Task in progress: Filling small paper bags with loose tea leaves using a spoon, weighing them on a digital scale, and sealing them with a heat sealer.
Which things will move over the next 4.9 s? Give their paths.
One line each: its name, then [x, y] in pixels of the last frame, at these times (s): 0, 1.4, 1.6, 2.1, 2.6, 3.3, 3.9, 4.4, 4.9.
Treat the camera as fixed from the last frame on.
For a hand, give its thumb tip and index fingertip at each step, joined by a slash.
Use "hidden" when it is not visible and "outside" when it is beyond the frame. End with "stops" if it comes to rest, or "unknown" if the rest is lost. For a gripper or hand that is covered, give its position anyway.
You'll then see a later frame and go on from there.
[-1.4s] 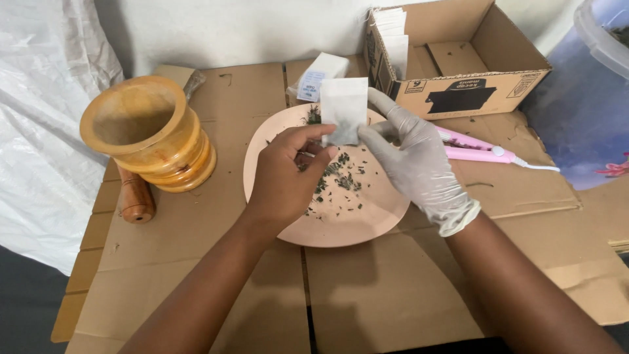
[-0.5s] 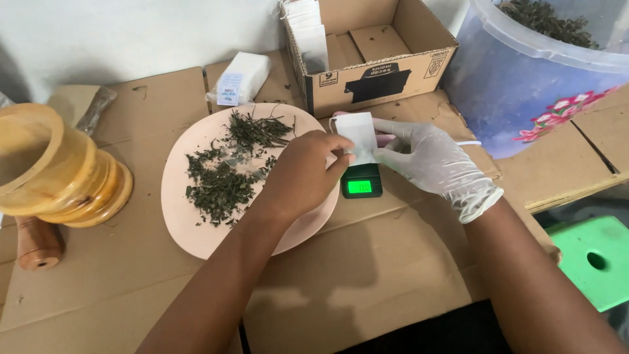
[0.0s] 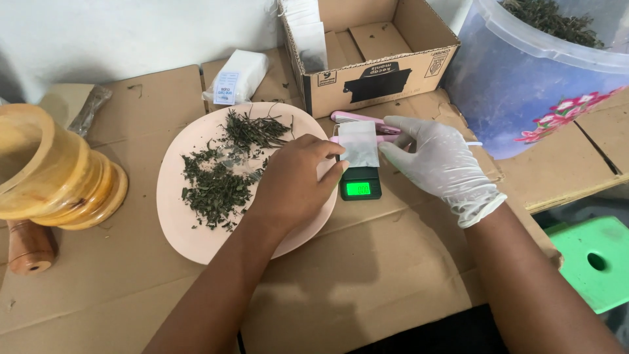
filled white paper tea bag: [359, 145] [365, 136] [352, 122] [323, 106] [321, 117] [320, 134] stops
pink heat sealer: [385, 132] [385, 132] [382, 132] [376, 133] [384, 97] [362, 121] [355, 119] [359, 119] [353, 121]
left hand: [339, 164]/[344, 153] [342, 165]/[344, 144] [336, 143]/[307, 112] [313, 124]/[309, 112] [305, 130]/[306, 121] [309, 135]/[311, 127] [320, 131]/[323, 137] stops
right hand: [385, 147]/[381, 122] [367, 148]/[383, 104] [352, 139]/[371, 91] [377, 152]/[377, 111] [392, 126]/[401, 78] [365, 140]/[368, 104] [361, 137]/[354, 114] [366, 132]/[360, 117] [362, 125]/[360, 112]

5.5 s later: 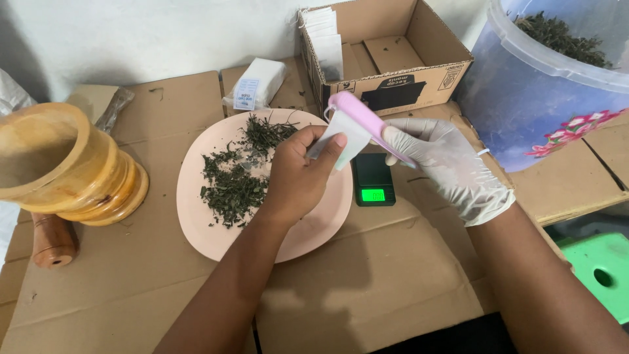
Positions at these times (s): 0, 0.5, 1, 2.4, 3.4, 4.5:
filled white paper tea bag: [343, 139] [312, 120] [320, 106] [332, 22] [305, 46] [305, 46]
pink heat sealer: [371, 125] [390, 138] [384, 131] stops
left hand: [338, 137]/[338, 143] [310, 117]/[312, 120] [328, 101]/[330, 105] [317, 45]/[324, 59] [310, 63]/[305, 45] [246, 128]/[242, 102]
right hand: [381, 131]/[379, 124] [386, 151]/[396, 127] [355, 123]/[342, 97] [350, 46]/[340, 46] [318, 63]/[310, 53] [268, 131]/[258, 113]

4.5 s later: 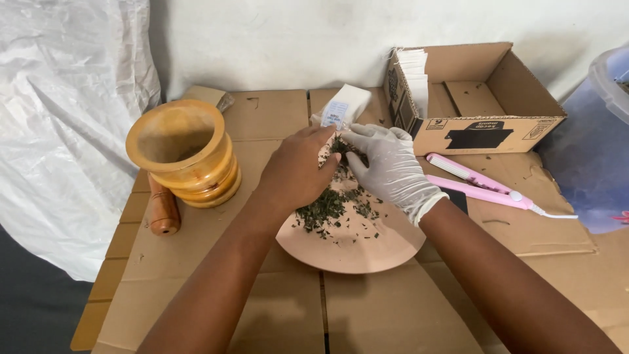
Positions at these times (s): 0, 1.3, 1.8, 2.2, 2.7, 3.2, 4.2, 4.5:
plastic pack of empty tea bags: [342, 108] [341, 116] [327, 139] [323, 136] stops
left hand: [336, 153]/[333, 125] [310, 105]/[325, 114] [303, 125]/[321, 119] [306, 123]/[310, 115] [309, 127]/[301, 123] [312, 123]/[287, 111] [299, 123]/[292, 108] [293, 121]/[289, 111]
right hand: [347, 156]/[339, 136] [355, 131]/[359, 111] [370, 170]/[371, 158] [365, 178]/[356, 169] [364, 178]/[354, 165] [358, 183]/[355, 156] [351, 186]/[353, 152] [352, 185]/[354, 152]

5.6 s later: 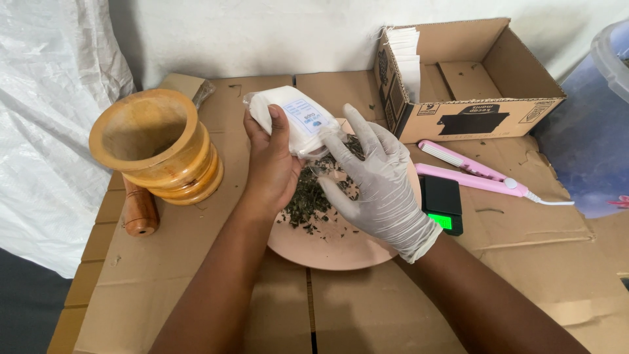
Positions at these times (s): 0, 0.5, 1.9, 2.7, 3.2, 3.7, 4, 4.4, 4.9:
plastic pack of empty tea bags: [294, 118] [305, 120] [310, 119] [315, 124] [308, 123] [321, 128] [331, 135] [340, 145] [329, 132]
empty white paper tea bag: hidden hidden hidden hidden [358, 143] [348, 172] [345, 181] [341, 195] [326, 177]
left hand: [271, 107]/[267, 96] [295, 115]/[281, 92] [301, 118]/[285, 89] [305, 120]/[291, 96] [284, 107]/[275, 106] [298, 107]/[318, 121] [313, 117]/[328, 129] [326, 124]/[340, 138] [297, 103]/[328, 127]
right hand: [321, 173]/[324, 133] [324, 170]/[330, 128] [328, 172]/[335, 128] [346, 151]/[348, 148] [367, 147]/[360, 142] [359, 143]/[354, 124] [349, 145]/[346, 124] [345, 151]/[343, 130] [341, 161]/[346, 116]

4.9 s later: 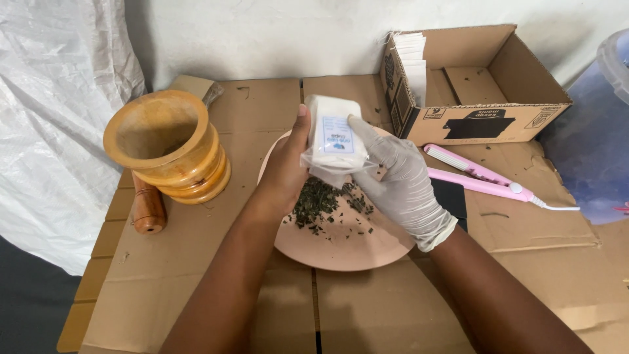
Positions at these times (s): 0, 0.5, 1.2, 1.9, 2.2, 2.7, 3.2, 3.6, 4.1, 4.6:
plastic pack of empty tea bags: [336, 135] [325, 87] [325, 96] stops
empty white paper tea bag: [332, 179] [316, 123] [319, 127] [334, 161] [332, 168] [329, 170] [335, 180] [329, 171] [329, 172] [336, 165]
left hand: [307, 106]/[335, 130] [296, 109]/[309, 96] [311, 113]/[316, 107] [320, 162]/[322, 128] [326, 176]/[329, 162] [323, 174]/[323, 169] [323, 176]/[332, 171] [321, 174]/[324, 171] [321, 175]/[325, 170] [326, 176]/[336, 156]
right hand: [348, 163]/[353, 119] [327, 108]/[343, 68] [342, 117]/[334, 95] [337, 160]/[332, 146] [347, 167]/[343, 162] [342, 171]/[339, 161] [339, 180]/[345, 173] [342, 170]/[343, 165] [341, 179]/[337, 171] [337, 175]/[328, 165]

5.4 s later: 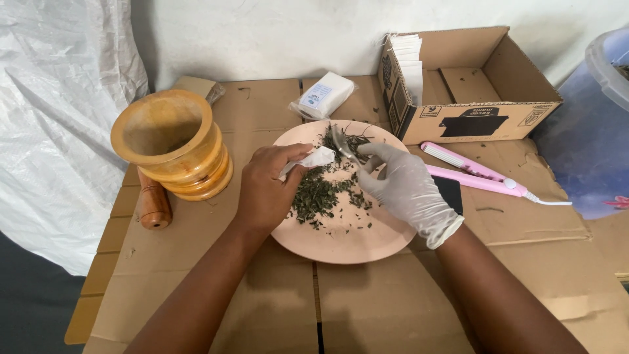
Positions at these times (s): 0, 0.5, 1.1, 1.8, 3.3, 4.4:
empty white paper tea bag: [314, 159] [319, 163] [323, 173] [324, 177] [309, 162] [322, 168]
clear plastic spoon: [347, 150] [397, 130] [376, 145] [376, 146] [366, 138] [354, 153]
left hand: [305, 164]/[309, 146] [311, 166]/[314, 154] [313, 159]/[325, 160] [311, 159]/[323, 162] [306, 164]/[306, 153] [316, 173]/[320, 165]
right hand: [354, 174]/[356, 153] [376, 142]/[377, 130] [345, 164]/[342, 149] [347, 164]/[344, 155] [367, 141]/[355, 143] [340, 170]/[331, 161]

